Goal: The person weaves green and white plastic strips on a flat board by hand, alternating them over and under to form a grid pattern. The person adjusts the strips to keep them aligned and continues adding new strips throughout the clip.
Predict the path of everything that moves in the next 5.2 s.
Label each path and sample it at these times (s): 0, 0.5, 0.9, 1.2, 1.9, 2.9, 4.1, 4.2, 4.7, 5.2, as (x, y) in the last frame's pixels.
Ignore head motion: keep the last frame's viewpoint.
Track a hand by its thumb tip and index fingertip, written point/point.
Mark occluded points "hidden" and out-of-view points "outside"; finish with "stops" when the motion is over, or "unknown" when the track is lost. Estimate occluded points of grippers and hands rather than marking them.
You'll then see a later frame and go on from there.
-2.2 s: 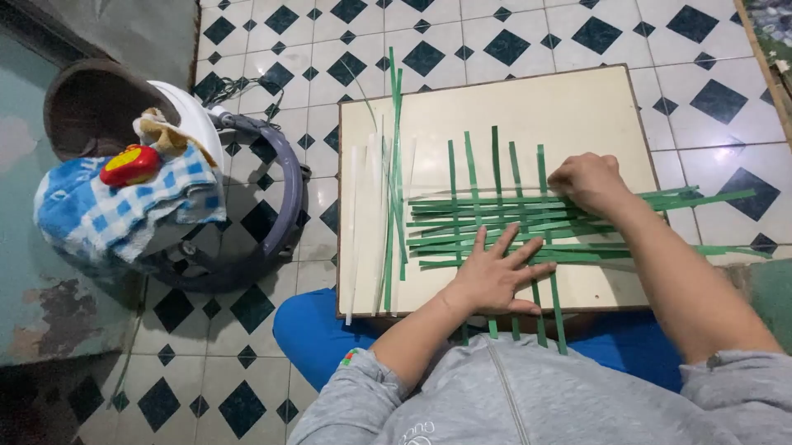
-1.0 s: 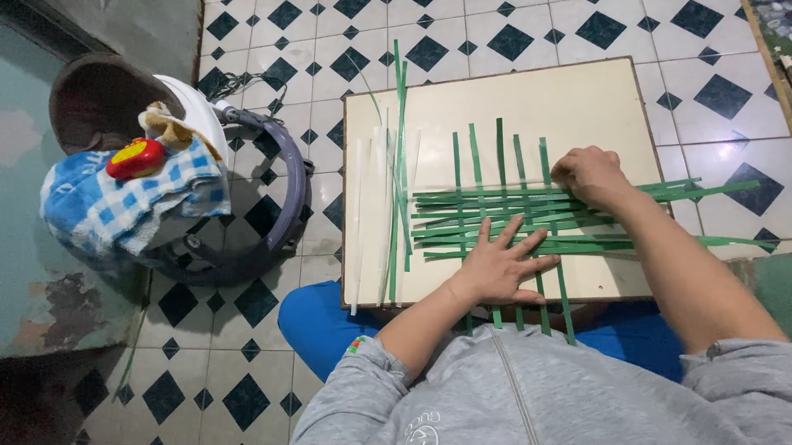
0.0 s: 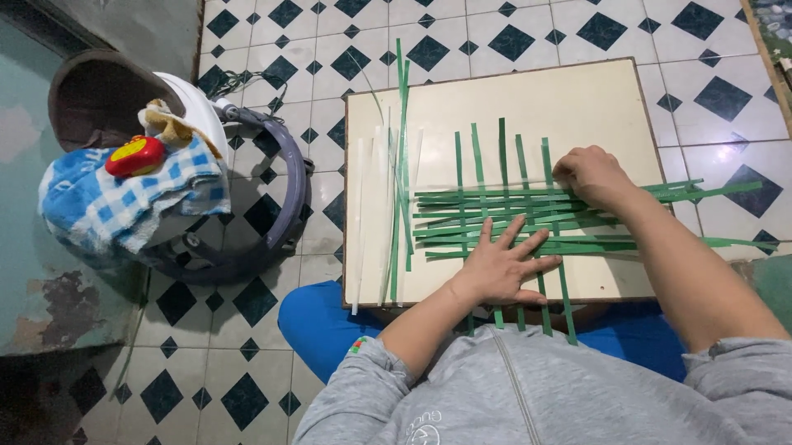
left hand: (549, 304)/(558, 258) (548, 304)/(560, 257) (548, 303)/(559, 257) (548, 303)/(558, 258) (547, 304)/(562, 259) (548, 303)/(554, 262) (539, 297)/(541, 255) (538, 299)/(543, 257) (538, 302)/(545, 261) (544, 294)/(559, 255)
right hand: (563, 177)/(558, 178) (566, 178)/(557, 177) (565, 178)/(557, 176) (565, 177)/(557, 175) (561, 159)/(554, 151) (488, 182)/(486, 181) (388, 208)/(389, 207) (388, 207)/(389, 208) (389, 210)/(389, 211) (393, 151)/(386, 164)

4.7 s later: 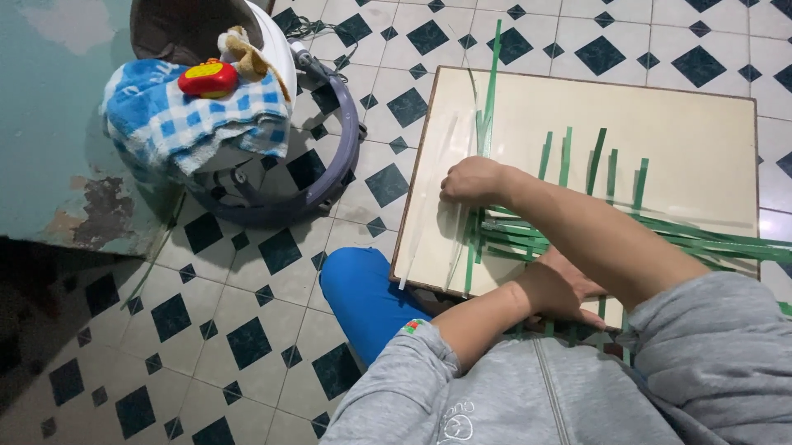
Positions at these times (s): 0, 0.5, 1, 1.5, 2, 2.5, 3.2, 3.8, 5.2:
translucent white plastic strip: (458, 205) (484, 184) outside outside outside (714, 203) (701, 213) (703, 214) (709, 202)
left hand: (607, 326)/(621, 288) (603, 320)/(628, 285) (628, 284)/(640, 236) (621, 275)/(630, 229) stops
right hand: (460, 196)/(458, 197) (505, 134)/(491, 147) (771, 170)/(742, 151) (717, 202)/(702, 198) (687, 197)/(671, 193) (651, 193)/(644, 183) (597, 194)/(591, 170) (597, 192)/(590, 167) (583, 193)/(580, 188)

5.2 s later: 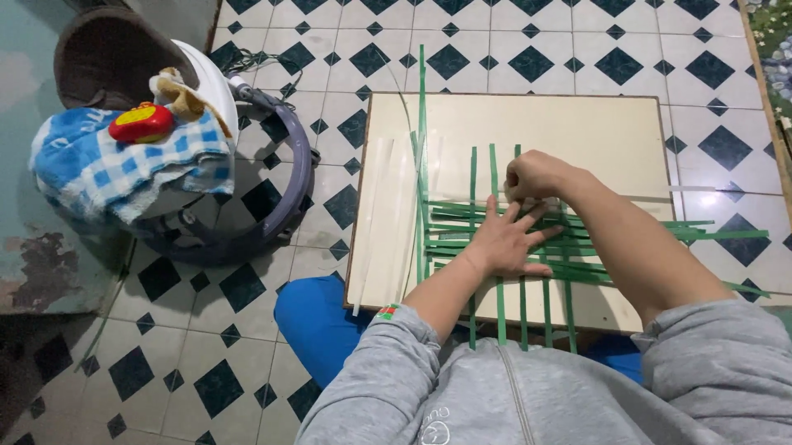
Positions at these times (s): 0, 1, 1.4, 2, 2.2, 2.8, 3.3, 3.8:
translucent white plastic strip: (619, 197) (607, 194) (603, 194) (585, 195) (581, 194) (530, 192) (531, 194) (543, 201)
left hand: (554, 269)/(559, 229) (555, 270)/(560, 229) (551, 267)/(559, 228) (552, 269)/(556, 227) (551, 268)/(560, 225) (551, 272)/(510, 252) (547, 269)/(557, 232) (557, 271)/(562, 228)
right hand: (516, 198)/(513, 193) (516, 169)/(511, 165) (511, 197)/(507, 191) (490, 207)/(493, 201) (493, 200)/(494, 194) (432, 177)/(432, 174) (516, 196)/(503, 191) (528, 203)/(514, 183)

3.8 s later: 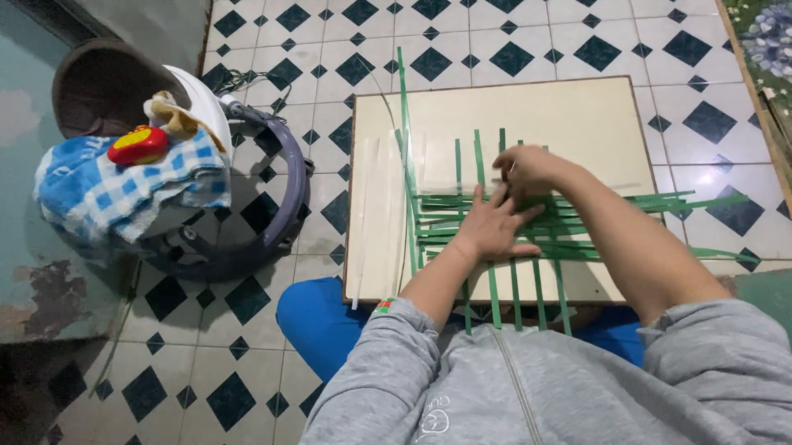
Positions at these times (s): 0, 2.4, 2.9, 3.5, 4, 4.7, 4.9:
left hand: (543, 250)/(545, 209) (409, 269)/(392, 257) (411, 268)/(397, 255) (399, 264)/(391, 262) (393, 271)/(388, 288) (395, 264)/(385, 279) (406, 253)/(393, 258)

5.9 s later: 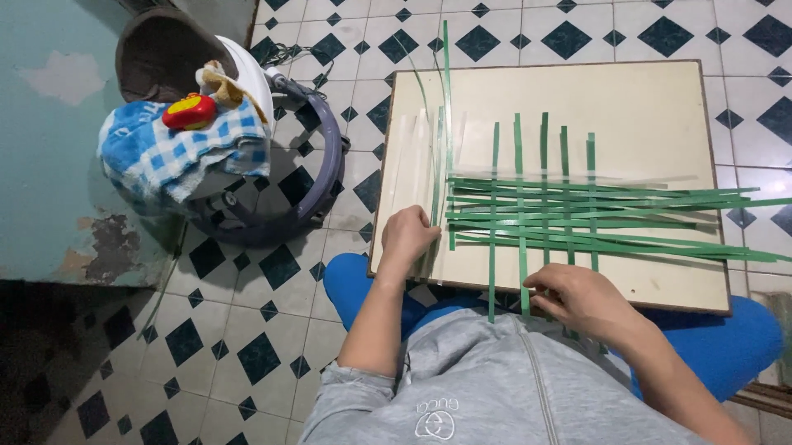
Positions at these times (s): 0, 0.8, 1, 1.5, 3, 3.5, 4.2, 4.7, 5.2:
green plastic strip: (437, 192) (440, 177) (446, 181) (446, 180) (709, 155) (722, 153) (661, 170) (651, 185) (649, 184)
left hand: (431, 231)/(428, 231) (436, 147)/(443, 140) (440, 142)/(441, 130) (439, 132)/(427, 115) (594, 238)/(577, 185) (594, 238)/(577, 185) (592, 240)/(573, 195) stops
right hand: (536, 301)/(530, 288) (538, 303)/(532, 297) (551, 301)/(542, 287) (555, 301)/(549, 287) (686, 156)/(666, 165) (697, 155)/(676, 161) (580, 183)/(574, 176) (586, 176)/(575, 155) (595, 155)/(596, 142)

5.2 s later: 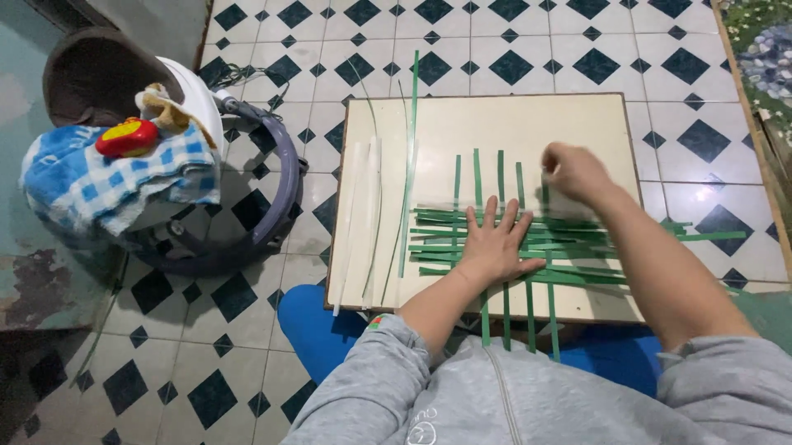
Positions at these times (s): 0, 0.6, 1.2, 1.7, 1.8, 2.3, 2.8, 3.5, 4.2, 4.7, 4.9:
green plastic strip: (594, 208) (603, 199) (593, 201) (581, 209) (582, 207) (578, 206) (560, 204) (537, 192) (527, 188) (522, 193) (517, 195)
right hand: (545, 181)/(546, 168) (564, 200)/(567, 194) (551, 191)/(554, 188) (514, 192)/(516, 191) (516, 193)/(517, 193) (520, 197)/(522, 194) (499, 202)/(497, 199) (483, 197)/(486, 199) (506, 178)/(502, 176) (521, 192)/(519, 190) (514, 193)/(510, 192)

